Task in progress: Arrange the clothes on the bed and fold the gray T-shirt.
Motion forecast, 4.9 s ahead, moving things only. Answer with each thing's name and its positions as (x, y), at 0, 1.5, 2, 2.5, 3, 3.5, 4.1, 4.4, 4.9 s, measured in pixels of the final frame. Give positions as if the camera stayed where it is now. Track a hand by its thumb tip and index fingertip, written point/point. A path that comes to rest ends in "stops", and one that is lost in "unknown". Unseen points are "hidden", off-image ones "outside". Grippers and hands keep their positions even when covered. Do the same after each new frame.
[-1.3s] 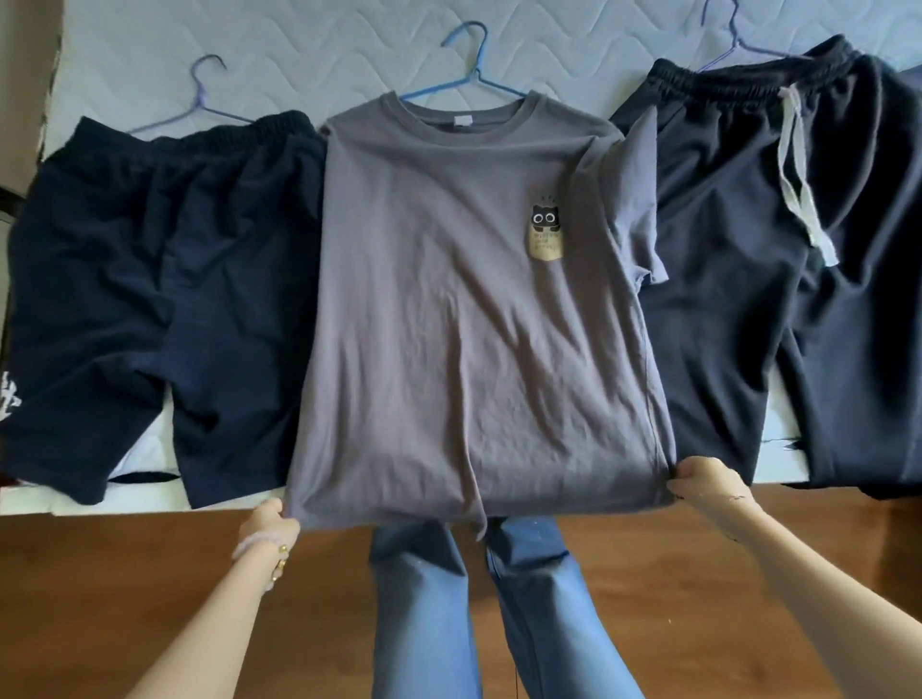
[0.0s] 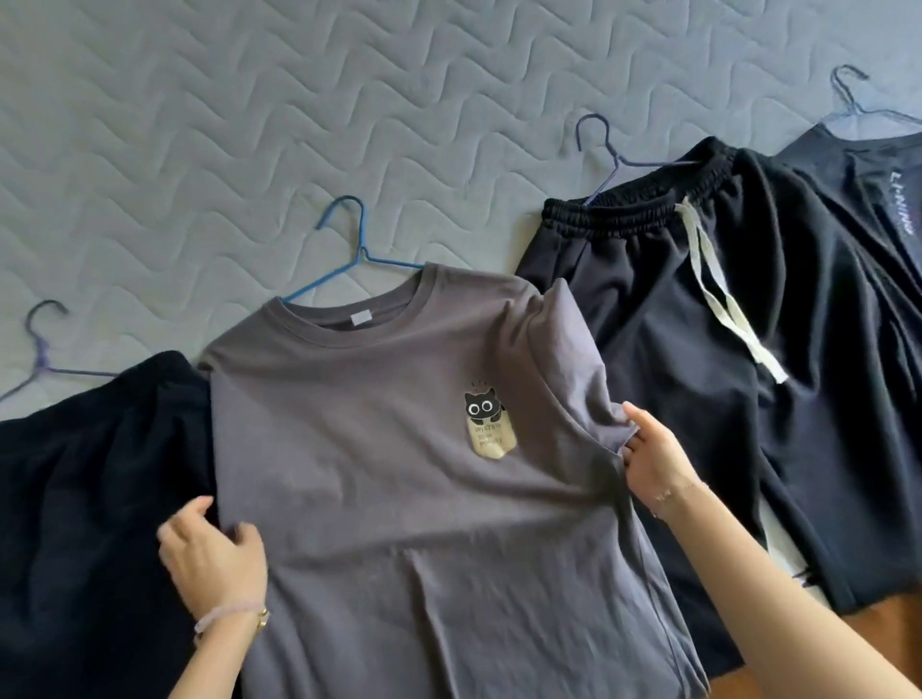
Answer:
gray cat-print T-shirt on blue hanger: (418, 526) (466, 507) (461, 500) (454, 502) (435, 509) (436, 510) (402, 530) (408, 514) (415, 500)
left hand: (240, 534)/(209, 510) (562, 285)/(579, 263) (233, 438)/(218, 420) (234, 394)/(234, 384) (259, 385)/(285, 360) (267, 460)/(246, 468) (101, 421)/(89, 443) (60, 432)/(55, 428) (60, 410)/(45, 406)
right hand: (616, 408)/(601, 412) (732, 405)/(744, 392) (510, 405)/(505, 376) (478, 397)/(471, 380) (260, 398)/(241, 369) (278, 345)/(280, 338) (249, 352)/(232, 350) (235, 380)/(206, 374) (390, 333)/(363, 331)

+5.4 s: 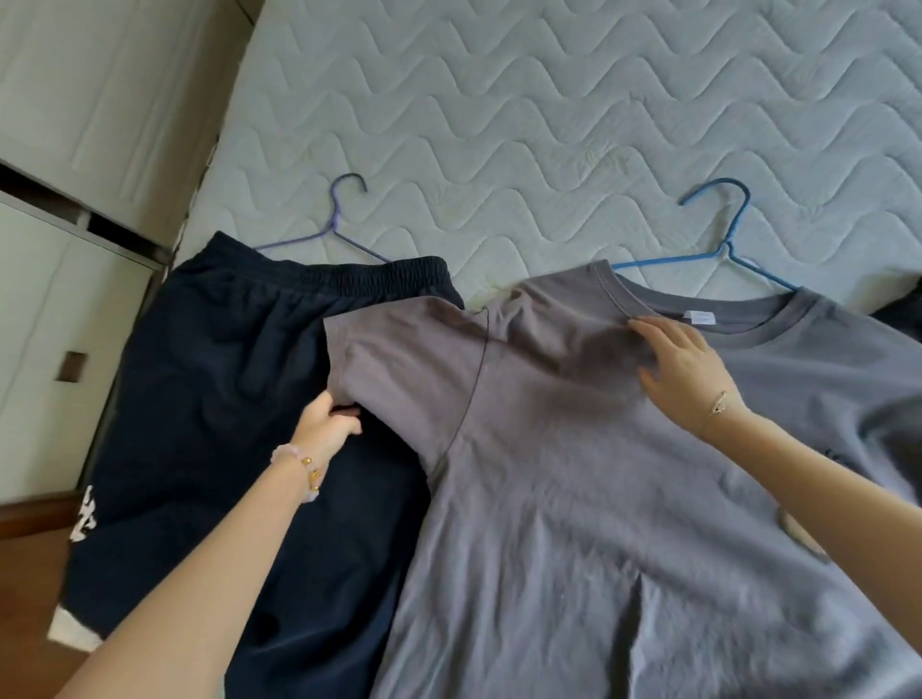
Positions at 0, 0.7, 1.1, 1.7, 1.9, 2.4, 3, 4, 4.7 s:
gray cat-print T-shirt on blue hanger: (648, 533) (627, 538) (644, 543) (640, 547) (633, 544) (624, 483) (593, 488) stops
left hand: (355, 429)/(363, 392) (364, 372)/(364, 380) (325, 447)/(320, 445) (558, 276)/(546, 261) (548, 259)/(537, 254) (540, 225)/(535, 206) (602, 640)/(602, 604) outside outside
right hand: (644, 373)/(632, 328) (443, 309)/(445, 306) (456, 308)/(448, 281) (886, 332)/(881, 327) (863, 295)/(853, 292) (802, 275)/(804, 232) outside outside outside

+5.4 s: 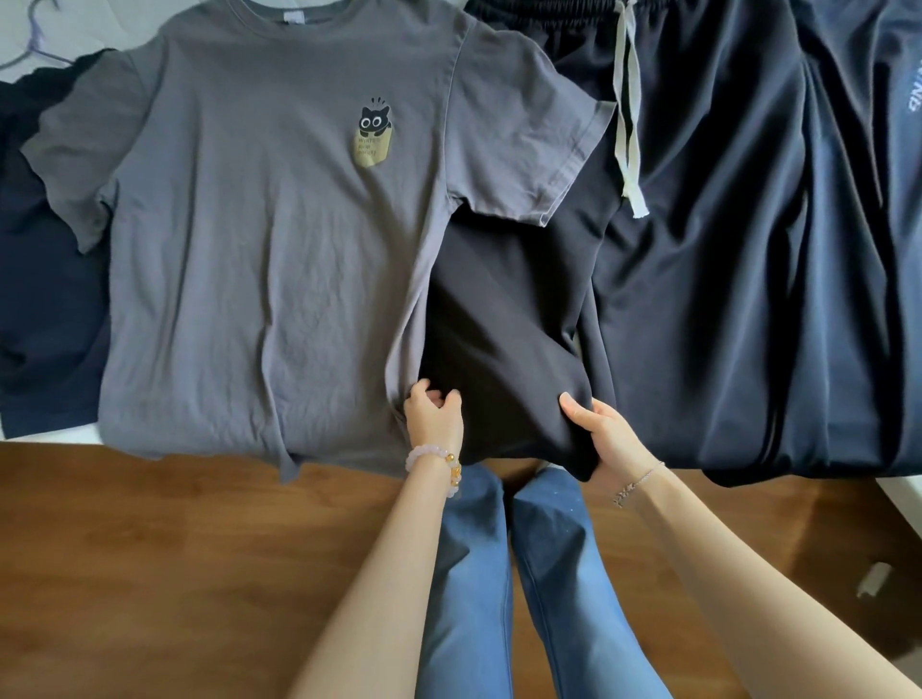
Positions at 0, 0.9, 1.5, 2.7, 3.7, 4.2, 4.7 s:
black Li-Ning T-shirt on blue hanger: (872, 245) (872, 245) (872, 245) (872, 245) (872, 245) (915, 235) outside
left hand: (451, 391)/(428, 380) (426, 406)/(422, 409) (378, 465)/(373, 471) (445, 499)/(462, 488) (708, 392)/(683, 368) (826, 389)/(835, 392) (846, 368)/(825, 353)
right hand: (553, 397)/(540, 396) (541, 442)/(542, 436) (554, 483)/(549, 492) (536, 417)/(523, 411) outside outside outside

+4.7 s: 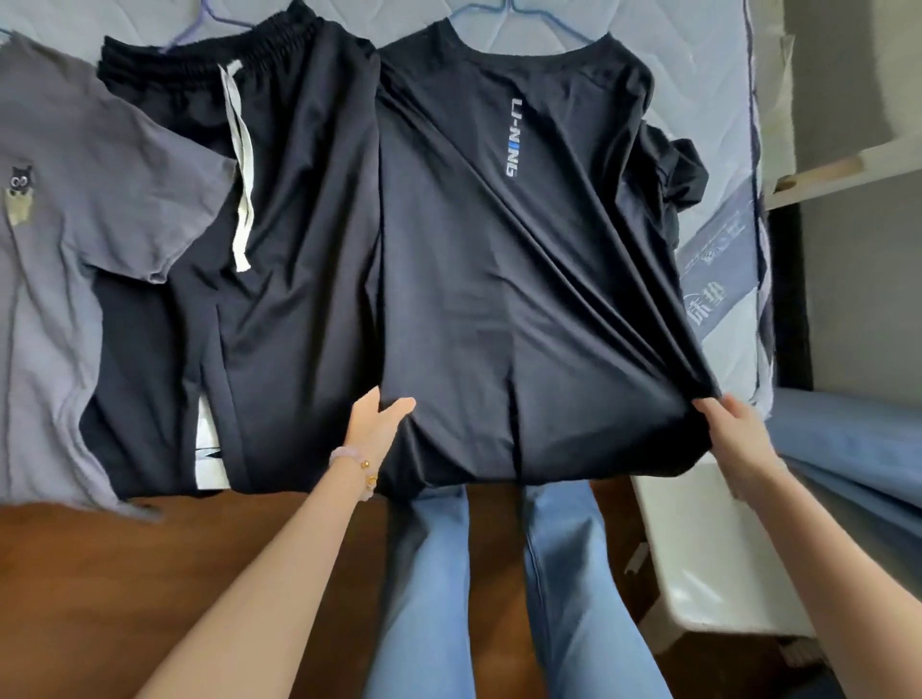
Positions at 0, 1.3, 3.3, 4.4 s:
black Li-Ning T-shirt on blue hanger: (519, 281) (570, 308) (565, 319) (569, 270)
left hand: (412, 402)/(413, 386) (451, 217)/(414, 249) (301, 114)/(291, 99) outside
right hand: (696, 399)/(701, 412) (739, 270)/(748, 295) (863, 89)/(850, 85) outside

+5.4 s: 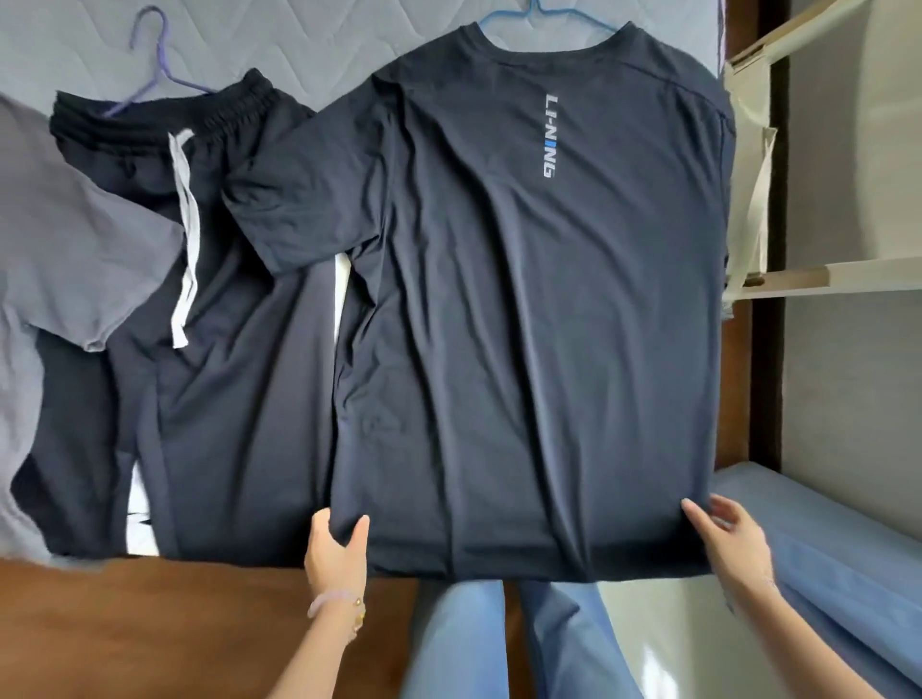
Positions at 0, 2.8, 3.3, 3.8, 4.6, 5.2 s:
black Li-Ning T-shirt on blue hanger: (533, 317) hidden hidden hidden hidden (768, 202)

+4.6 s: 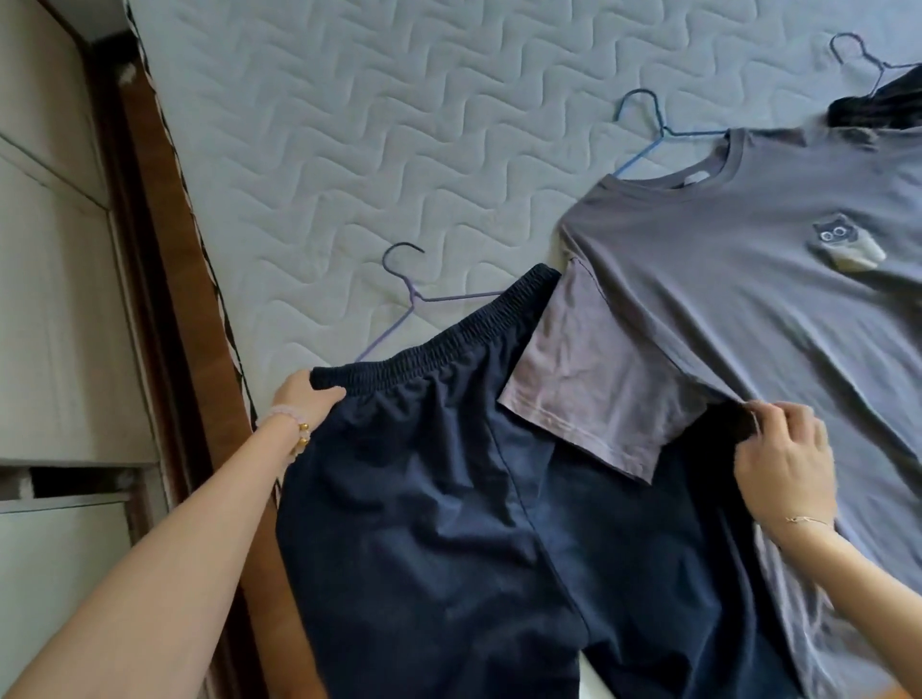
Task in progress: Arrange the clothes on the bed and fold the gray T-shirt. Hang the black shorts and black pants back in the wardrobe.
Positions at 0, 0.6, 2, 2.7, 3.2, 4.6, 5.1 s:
dark shorts on purple hanger: (497, 504) (494, 567) hidden outside outside hidden hidden
black drawstring pants on purple hanger: (882, 110) (882, 110) (882, 110) (882, 110) (882, 110) outside outside
left hand: (340, 391)/(337, 394) (237, 489)/(234, 507) unknown
right hand: (756, 443)/(758, 415) (750, 511)/(735, 473) outside outside outside outside outside

